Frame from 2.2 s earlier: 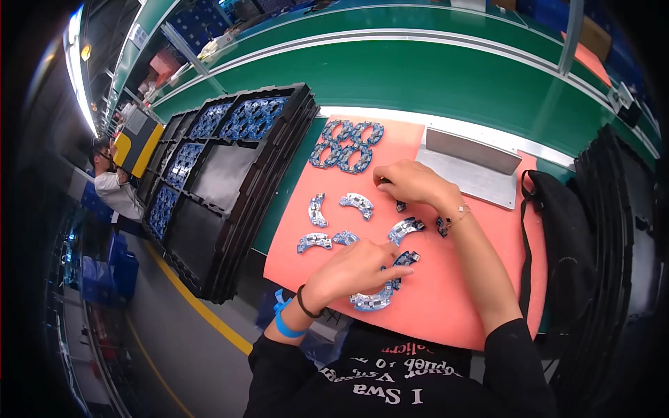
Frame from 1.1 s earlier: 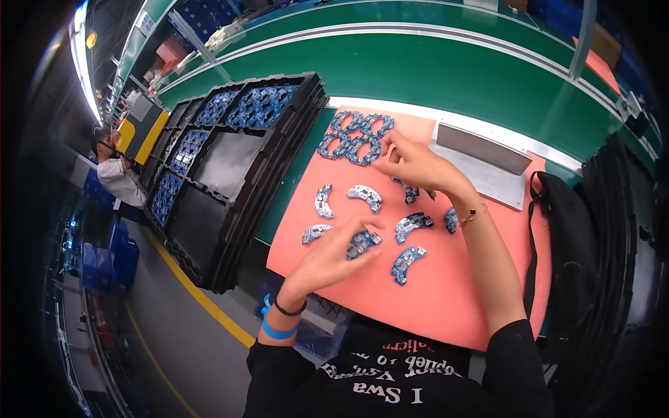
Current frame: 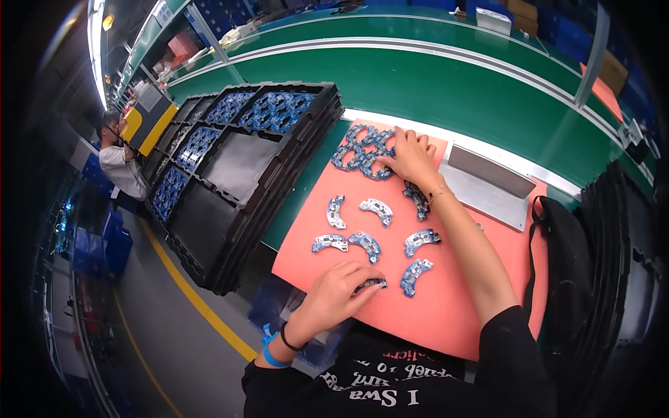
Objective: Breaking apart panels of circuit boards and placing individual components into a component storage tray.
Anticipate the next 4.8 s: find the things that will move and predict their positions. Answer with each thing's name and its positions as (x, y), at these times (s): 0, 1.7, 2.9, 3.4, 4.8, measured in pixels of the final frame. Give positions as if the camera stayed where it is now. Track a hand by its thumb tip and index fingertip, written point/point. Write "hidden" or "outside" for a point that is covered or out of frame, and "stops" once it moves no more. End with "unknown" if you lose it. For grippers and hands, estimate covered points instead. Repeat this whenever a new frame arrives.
blue circuit board panel: (379, 157) (506, 237) (583, 260) (622, 262) (618, 232)
blue circuit board pair: (387, 141) (474, 173) (617, 171) (623, 198) (626, 196)
left hand: (376, 291)/(379, 277) (474, 190)/(462, 207) (553, 220)/(553, 222) (584, 221)/(582, 232) (575, 179)/(580, 192)
right hand: (382, 161)/(398, 129) (457, 161)/(462, 142) (616, 149)/(612, 153) (623, 186)/(623, 191) (629, 191)/(634, 200)

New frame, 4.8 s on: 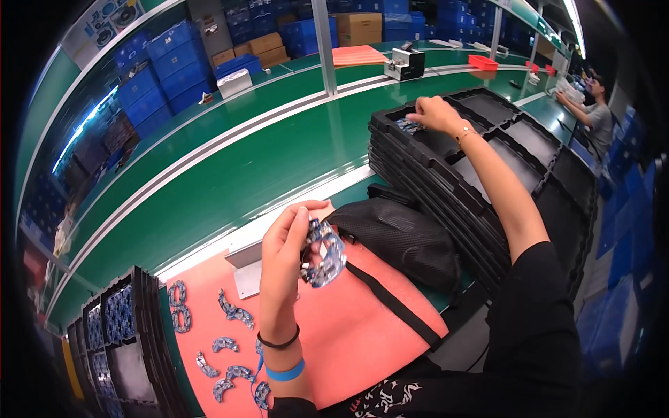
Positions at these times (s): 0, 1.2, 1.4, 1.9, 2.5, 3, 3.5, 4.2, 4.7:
blue circuit board panel: (323, 254) (307, 217) (321, 215) (380, 167) (448, 128) (432, 142) stops
left hand: (301, 209)/(323, 206) (281, 203)/(285, 199) (312, 208)/(311, 202) (311, 245)/(294, 227) (291, 304)/(278, 277) (292, 305)/(278, 276) stops
right hand: (409, 117)/(422, 116) (327, 221)/(323, 210) (324, 205)/(315, 186) (383, 145)/(382, 144) (453, 117)/(452, 122) (439, 133)/(440, 132) (427, 142)/(420, 138) (435, 133)/(423, 133) (448, 136)/(430, 137)

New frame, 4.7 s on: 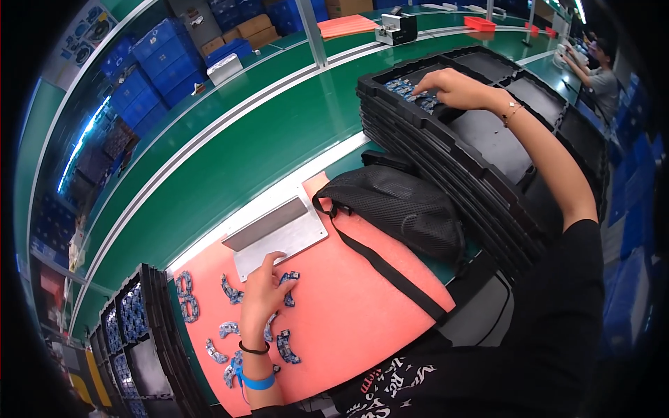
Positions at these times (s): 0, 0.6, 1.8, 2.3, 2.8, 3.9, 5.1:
curved blue circuit board: (289, 287) (307, 277) (434, 105) (432, 104) (431, 104) (439, 107) (439, 107)
left hand: (293, 282)/(281, 258) (309, 275)/(297, 243) (293, 364)/(260, 326) (291, 361)/(260, 324) (290, 357)/(261, 322) (289, 352)/(262, 321) (283, 346)/(260, 322)
right hand: (442, 94)/(423, 97) (445, 94)/(425, 93) (447, 95)/(450, 90) (443, 101)/(439, 95) (442, 100)/(441, 95) (442, 96)/(438, 93) (413, 98)/(412, 94)

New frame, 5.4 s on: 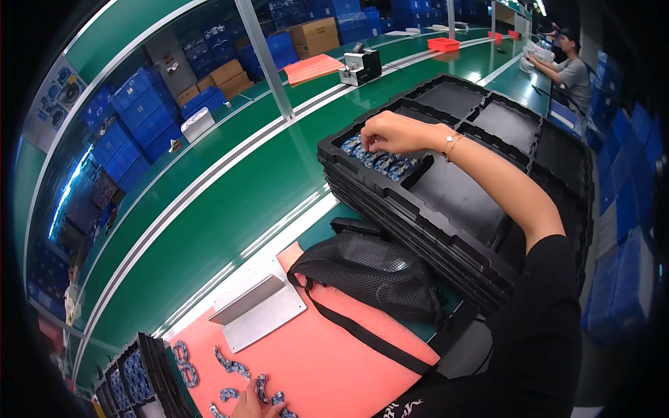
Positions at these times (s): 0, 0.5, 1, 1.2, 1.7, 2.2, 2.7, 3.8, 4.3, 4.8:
curved blue circuit board: (402, 168) (402, 168) (402, 168) (402, 168) (402, 168) (388, 169) (399, 167) stops
curved blue circuit board: (261, 388) (261, 387) (261, 386) (262, 387) (262, 387) (263, 386) (258, 373) (287, 390) (279, 382) (263, 352)
curved blue circuit board: (280, 402) (280, 402) (280, 402) (280, 402) (280, 402) (280, 402) (280, 402) (296, 388) (290, 383) (283, 351)
left hand: (282, 406)/(257, 386) (283, 405)/(258, 387) (281, 405)/(257, 384) (282, 405)/(258, 384) (281, 405)/(258, 388) (277, 398)/(251, 379) (257, 384)/(250, 380) (294, 397)/(262, 382) (282, 391)/(248, 373) (282, 376)/(243, 348)
right hand: (374, 151)/(371, 148) (365, 157)/(361, 152) (379, 157)/(375, 149) (384, 160)/(378, 154) (393, 161)/(388, 153) (397, 166)/(396, 161) (371, 161)/(371, 159) (292, 377)/(281, 370) (283, 373)/(278, 365) (263, 338)/(260, 331)

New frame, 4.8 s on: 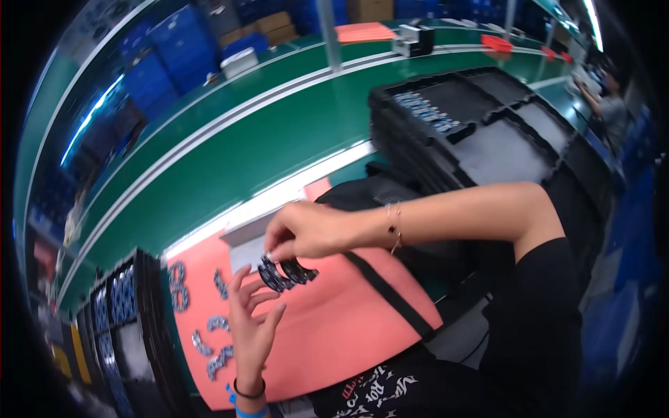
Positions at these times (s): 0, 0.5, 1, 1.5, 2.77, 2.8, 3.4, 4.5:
curved blue circuit board: (272, 275) (429, 83) (423, 95) stops
curved blue circuit board: (298, 272) (435, 89) (435, 102) (437, 103) hidden hidden hidden hidden
curved blue circuit board: (225, 354) (225, 354) (225, 354) (225, 354) (225, 354) (225, 354) (234, 337) (244, 322)
curved blue circuit board: (255, 374) (255, 374) (255, 374) (255, 374) (255, 374) (255, 374) (255, 374) (300, 315)
left hand: (283, 307)/(249, 269) (263, 330)/(236, 297) (262, 326)/(243, 297) (255, 338)/(239, 311) (248, 374)/(223, 347) (252, 374)/(227, 346) (243, 341)/(234, 335) (243, 321)/(244, 315)
right hand: (277, 258)/(275, 251) (435, 72)/(438, 71) (428, 93)/(437, 92) (438, 106)/(441, 95) (435, 77)/(432, 71) (439, 65)/(437, 62) (251, 320)/(234, 310) (300, 317)/(282, 312)

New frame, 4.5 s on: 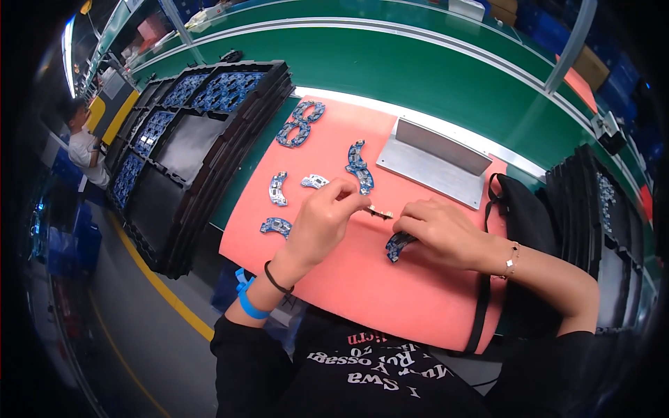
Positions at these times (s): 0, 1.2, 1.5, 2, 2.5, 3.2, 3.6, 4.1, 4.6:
curved blue circuit board: (377, 213) (373, 233) (370, 229) (374, 232) (371, 219) (608, 209) stops
curved blue circuit board: (397, 246) (381, 253) (380, 249) (379, 253) (395, 246) (495, 248) (561, 244) (576, 249) (611, 222)
left hand: (358, 208)/(366, 205) (364, 234)/(364, 223) (361, 227)/(363, 218) (375, 244)/(367, 224) (374, 267)/(373, 250) (451, 236)/(460, 222) (509, 227)/(515, 209) (525, 232)/(531, 214) (571, 221)/(572, 190)
right hand: (411, 250)/(403, 232) (398, 244)/(398, 233) (398, 238)/(398, 231) (398, 232)/(394, 219) (392, 224)/(394, 210) (614, 213)/(615, 210) (616, 210)/(618, 208) (614, 214)/(613, 208) (575, 227)/(573, 210)

